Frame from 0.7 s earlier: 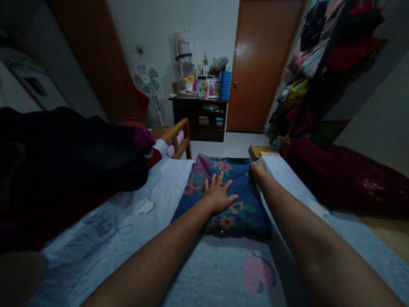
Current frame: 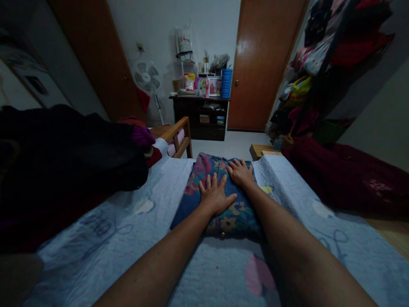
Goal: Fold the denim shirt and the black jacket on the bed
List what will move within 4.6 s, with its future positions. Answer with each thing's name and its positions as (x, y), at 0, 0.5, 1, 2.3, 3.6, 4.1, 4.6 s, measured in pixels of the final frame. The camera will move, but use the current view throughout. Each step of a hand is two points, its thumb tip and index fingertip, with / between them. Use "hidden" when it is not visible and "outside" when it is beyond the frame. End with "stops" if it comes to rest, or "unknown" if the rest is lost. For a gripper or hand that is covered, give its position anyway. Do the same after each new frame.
left hand: (237, 195)/(225, 175) (236, 194)/(221, 175) (232, 189)/(221, 175) (213, 170)/(205, 164) (203, 181)/(198, 181) (207, 173)/(207, 175) (206, 175)/(207, 176)
right hand: (228, 167)/(228, 163) (222, 166)/(219, 163) (230, 162)/(228, 159) (240, 172)/(243, 167) (248, 184)/(250, 186) unknown

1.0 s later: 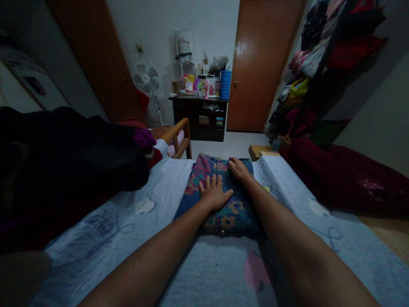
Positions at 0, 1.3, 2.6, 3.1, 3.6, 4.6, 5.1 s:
floral denim shirt: (222, 193) (221, 194) (221, 194) (222, 194) (222, 193) (232, 174) (238, 252)
left hand: (231, 189)/(220, 175) (212, 171)/(205, 165) (202, 181)/(197, 181) (206, 174)/(206, 175) (206, 175)/(206, 176) (200, 161)/(200, 144) outside/(163, 233)
right hand: (229, 163)/(227, 159) (238, 173)/(242, 168) (247, 184)/(249, 186) unknown

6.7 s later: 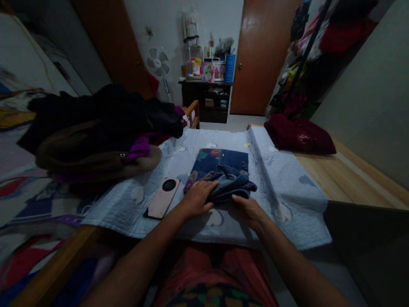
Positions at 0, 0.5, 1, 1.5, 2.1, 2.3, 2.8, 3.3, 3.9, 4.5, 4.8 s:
left hand: (212, 203)/(220, 183) (211, 192)/(218, 175) (212, 187)/(219, 180) (212, 203)/(221, 188) (215, 196)/(226, 185) (217, 195)/(228, 185) (211, 193)/(220, 182) (213, 185)/(217, 181) (213, 189)/(217, 185) (212, 198)/(215, 199) (206, 203)/(215, 187)
right hand: (232, 196)/(232, 193) (232, 188)/(229, 185) (227, 196)/(226, 195) (225, 220)/(223, 219) (235, 207)/(225, 198) (233, 208)/(224, 199) (234, 209)/(231, 212) (223, 205)/(220, 204) (216, 211)/(212, 206) (244, 210)/(248, 205) (251, 211)/(250, 206)

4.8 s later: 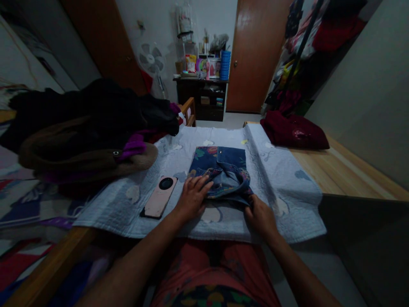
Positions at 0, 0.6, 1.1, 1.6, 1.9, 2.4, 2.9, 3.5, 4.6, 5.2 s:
left hand: (204, 200)/(213, 184) (185, 197)/(187, 186) (189, 200)/(192, 184) (210, 187)/(213, 186) (208, 189)/(213, 186) (204, 186)/(202, 179) (192, 178)/(197, 174) (225, 205)/(226, 192) (198, 193)/(207, 185) (199, 167)/(191, 163)
right hand: (249, 206)/(248, 201) (252, 205)/(249, 202) (251, 208)/(248, 204) (224, 205)/(219, 198) (221, 202)/(216, 198) (250, 181)/(251, 179) (247, 195)/(243, 193) (251, 199)/(243, 199) (227, 202)/(224, 189) (217, 171)/(214, 165)

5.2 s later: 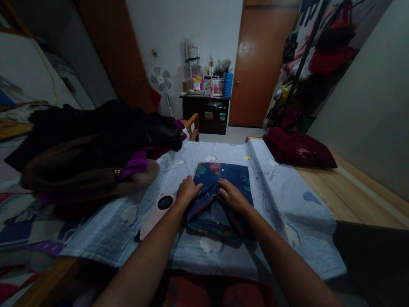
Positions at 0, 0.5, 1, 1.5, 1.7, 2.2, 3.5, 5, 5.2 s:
left hand: (201, 185)/(192, 180) (191, 178)/(191, 182) (213, 187)/(212, 179) (224, 195)/(219, 180) (225, 196)/(216, 180) unknown
right hand: (220, 191)/(216, 183) (213, 200)/(212, 190) (214, 198)/(212, 190) (220, 175)/(215, 168) (215, 177)/(215, 170) (218, 170)/(220, 163) (231, 170)/(236, 166) (247, 202)/(240, 197) (246, 206)/(239, 198)

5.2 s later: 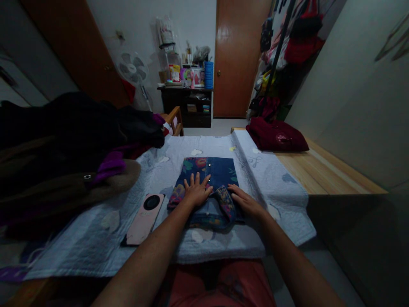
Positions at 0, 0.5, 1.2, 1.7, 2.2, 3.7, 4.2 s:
right hand: (233, 194)/(227, 187) (236, 214)/(232, 194) (239, 215)/(236, 217) (217, 202)/(215, 197) (212, 178)/(208, 178) (214, 189)/(211, 186) (206, 176)/(203, 174)

